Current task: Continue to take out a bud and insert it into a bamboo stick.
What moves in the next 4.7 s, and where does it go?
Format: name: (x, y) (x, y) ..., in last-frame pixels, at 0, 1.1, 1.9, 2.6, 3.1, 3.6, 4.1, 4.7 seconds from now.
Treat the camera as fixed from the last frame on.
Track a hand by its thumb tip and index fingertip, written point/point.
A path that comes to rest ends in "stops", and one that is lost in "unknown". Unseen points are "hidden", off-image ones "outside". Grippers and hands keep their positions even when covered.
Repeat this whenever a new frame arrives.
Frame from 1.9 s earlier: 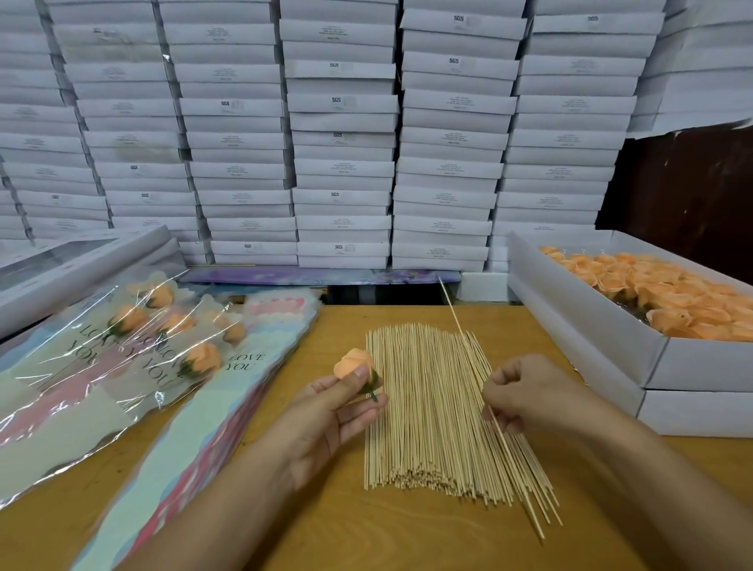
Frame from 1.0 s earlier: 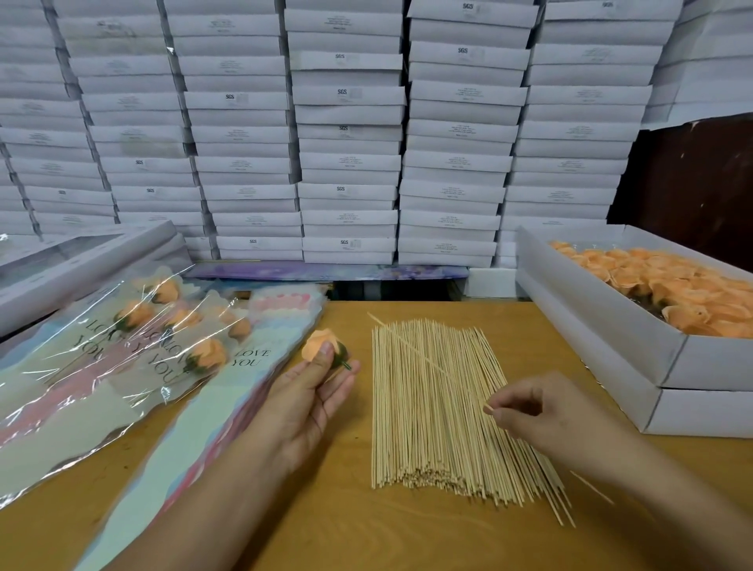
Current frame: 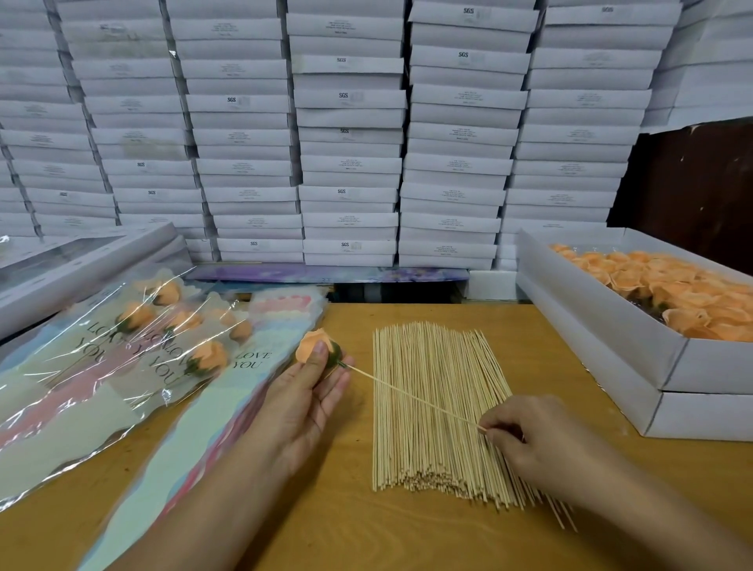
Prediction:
bamboo stick: (473, 423) (473, 422) (475, 422) (476, 415) (477, 417) (478, 408) (483, 410) (481, 413)
right hand: (481, 427)/(470, 434) (487, 422)/(490, 433) (486, 425)/(479, 437) (474, 422)/(471, 416) (474, 413)/(473, 426) (471, 404)/(465, 411) (477, 412)/(474, 419) (477, 405)/(473, 422)

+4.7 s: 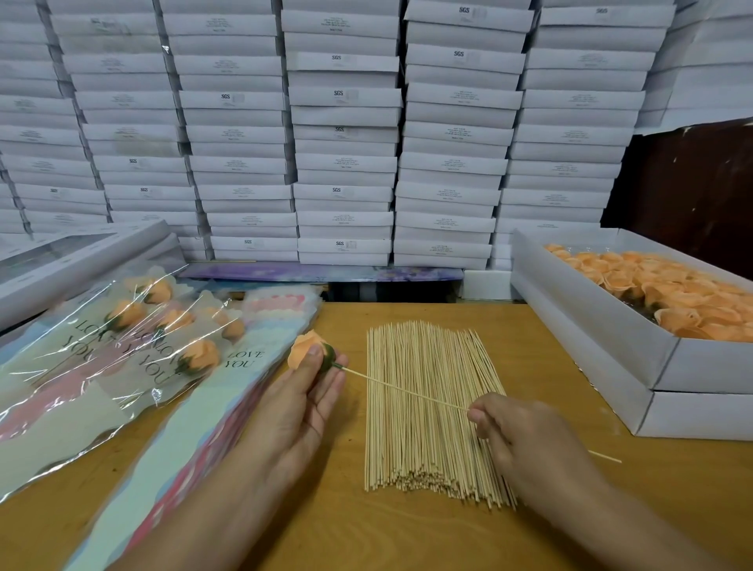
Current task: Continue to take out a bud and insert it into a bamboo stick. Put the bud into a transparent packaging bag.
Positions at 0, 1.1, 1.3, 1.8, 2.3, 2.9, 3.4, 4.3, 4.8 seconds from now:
orange rose bud: (311, 352) (394, 258) (414, 252) (413, 251) (411, 253) (412, 251) (412, 256) (409, 258) (445, 233)
bamboo stick: (474, 412) (458, 419) (470, 417) (470, 417) (471, 417) (473, 416) (473, 418) (472, 418) (483, 405)
clear sleeve with cream LOVE YOU card: (188, 427) hidden hidden (200, 436) (197, 437) (203, 440) (203, 443) (214, 449) (365, 458)
left hand: (323, 349)/(334, 347) (276, 344)/(283, 339) (260, 367)/(244, 352) (271, 376)/(255, 375) (263, 369)/(252, 384) (249, 376)/(231, 386) (255, 377)/(230, 397) (272, 390)/(261, 380) (398, 404)/(384, 384)
right hand: (469, 405)/(466, 421) (455, 456)/(446, 449) (461, 440)/(454, 437) (461, 435)/(455, 431) (461, 433)/(456, 429) (463, 431)/(455, 426) (465, 430)/(456, 425) (461, 430)/(456, 426) (473, 416)/(456, 400)

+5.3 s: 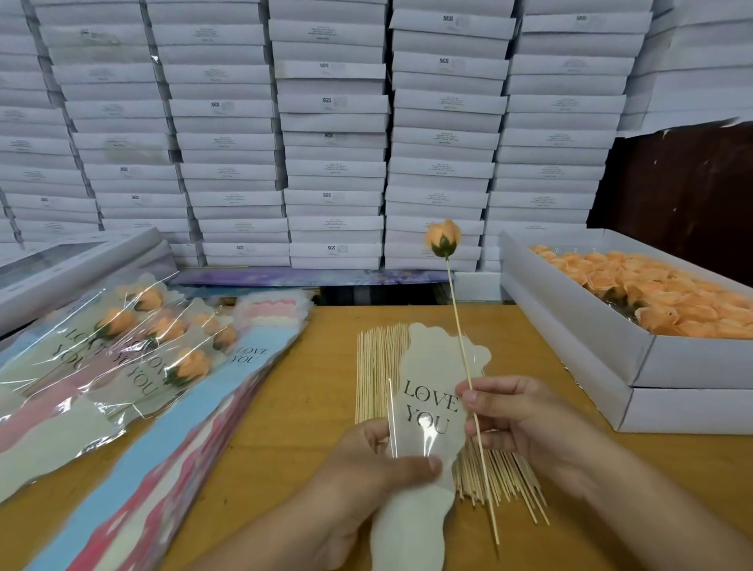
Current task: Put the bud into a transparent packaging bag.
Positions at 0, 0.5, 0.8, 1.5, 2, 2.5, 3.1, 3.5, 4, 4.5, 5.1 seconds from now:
orange rose bud: (442, 238) (439, 241) (387, 250) (418, 239) (467, 237) (460, 242) (450, 225) (443, 249) (437, 215) (455, 193) (430, 149)
bamboo stick: (472, 396) (485, 390) (469, 412) (463, 402) (463, 393) (454, 396) (446, 383) (449, 400) (453, 379) (470, 349) (426, 288)
clear sleeve with cream LOVE YOU card: (414, 500) (437, 502) (420, 528) (418, 534) (435, 549) (433, 555) (431, 552) (420, 555) (414, 557) (397, 561) (393, 565)
left hand: (447, 480)/(436, 442) (393, 527)/(408, 511) (427, 422)/(433, 421) (408, 410)/(424, 420) (437, 445)/(447, 446) (449, 478)/(446, 445) (442, 476)/(440, 445) (418, 422)/(433, 435) (409, 426)/(416, 420) (422, 439)/(413, 419) (419, 445)/(411, 425)
right hand: (460, 405)/(450, 398) (472, 400)/(464, 391) (452, 430)/(444, 421) (455, 417)/(443, 407) (454, 404)/(442, 392) (444, 401)/(434, 388) (431, 420)/(430, 406) (437, 421)/(434, 410) (446, 416)/(437, 404) (462, 377)/(452, 363) (416, 301)/(413, 293)

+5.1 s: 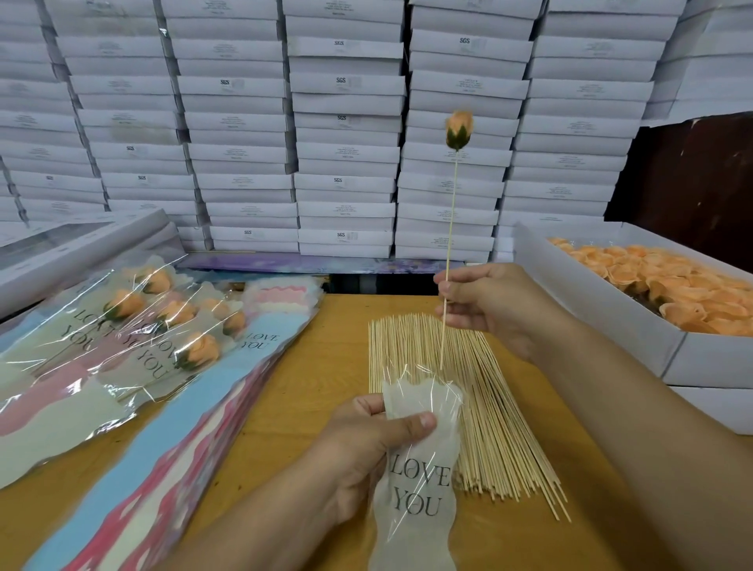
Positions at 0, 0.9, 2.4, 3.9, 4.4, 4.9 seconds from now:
orange rose bud: (459, 130) (447, 167) (429, 202) (433, 284) (423, 319) (432, 332)
bamboo stick: (447, 277) (434, 325) (429, 371) (435, 446) (422, 480) (426, 491)
left hand: (440, 438)/(429, 417) (436, 421)/(429, 406) (442, 424)/(425, 409) (443, 436)/(414, 412) (434, 419)/(403, 401) (436, 422)/(404, 408)
right hand: (437, 290)/(434, 282) (420, 341)/(420, 335) (417, 322)/(410, 322) (426, 313)/(425, 317) (414, 347)/(416, 355) (441, 296)/(420, 308)

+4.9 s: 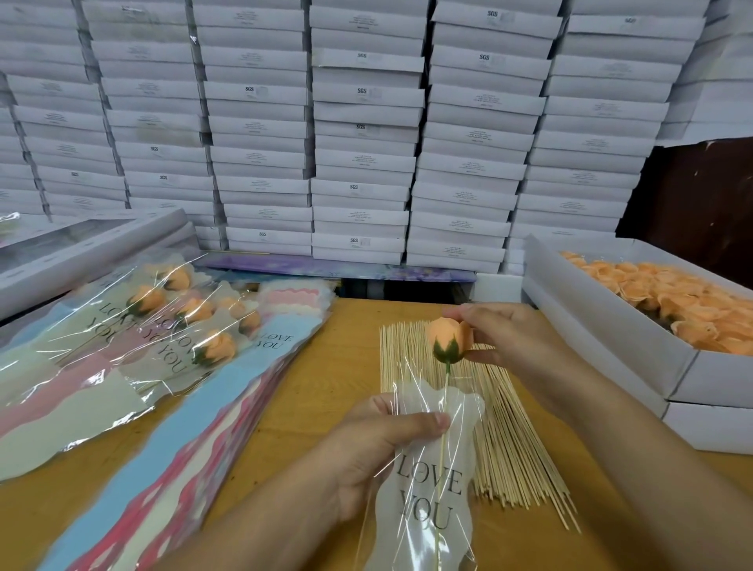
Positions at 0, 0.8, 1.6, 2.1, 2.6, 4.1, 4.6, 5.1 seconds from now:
orange rose bud: (448, 339) (416, 375) (419, 399) (420, 410) (406, 395) (451, 334) (448, 318) (426, 275)
bamboo stick: (439, 494) (420, 519) (411, 533) (408, 539) (413, 528) (448, 468) (443, 454) (399, 404)
clear sleeve with cream LOVE YOU card: (418, 562) (404, 551) (395, 551) (394, 551) (406, 545) (446, 456) (441, 443) (403, 402)
left hand: (452, 427)/(418, 412) (432, 410)/(430, 408) (427, 405)/(408, 388) (429, 404)/(407, 390) (410, 385)/(405, 387) (457, 461)/(467, 442) (460, 451)/(463, 431) (421, 415)/(417, 398)
right hand: (458, 305)/(438, 315) (420, 361)/(403, 352) (411, 355)/(409, 325) (416, 378)/(410, 331) (418, 375)/(420, 362) (447, 371)/(434, 378) (444, 394)/(446, 392) (471, 358)/(445, 375)

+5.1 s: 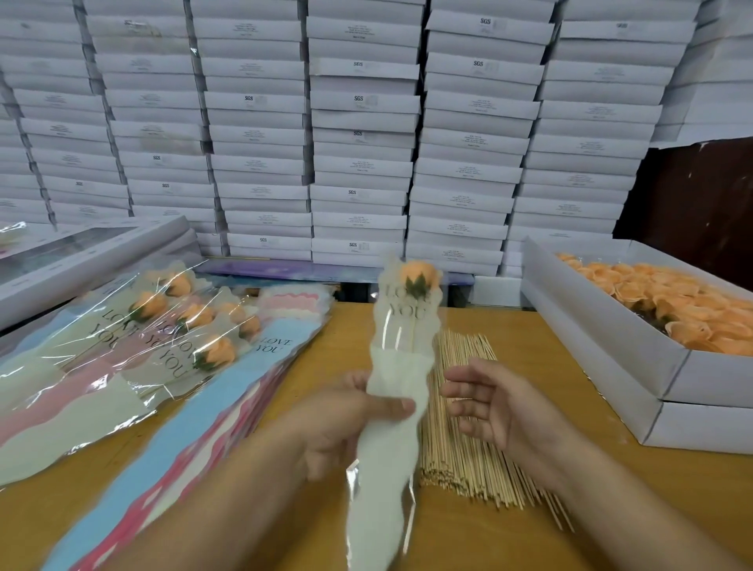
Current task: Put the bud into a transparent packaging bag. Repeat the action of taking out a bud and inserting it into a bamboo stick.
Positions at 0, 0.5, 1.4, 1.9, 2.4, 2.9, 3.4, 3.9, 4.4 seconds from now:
orange rose bud: (418, 279) (271, 251) (193, 282) (194, 284) (196, 285) stops
bamboo stick: (394, 406) (158, 337) hidden hidden hidden hidden hidden hidden hidden
clear sleeve with cream LOVE YOU card: (394, 403) (152, 340) (90, 373) (89, 375) (92, 372) (102, 369) stops
left hand: (415, 417)/(412, 399) (185, 336)/(186, 328) (139, 366)/(143, 347) (158, 355)/(146, 343) (168, 355)/(160, 346) (337, 394)/(332, 372) (355, 403)/(352, 379) stops
right hand: (465, 360)/(440, 377) (475, 372)/(452, 376) (471, 376)/(453, 380) (471, 376)/(454, 379) (473, 377)/(454, 378) (491, 358)/(478, 351) (668, 322)/(664, 315) (682, 339)/(680, 349) (686, 288)/(666, 277)

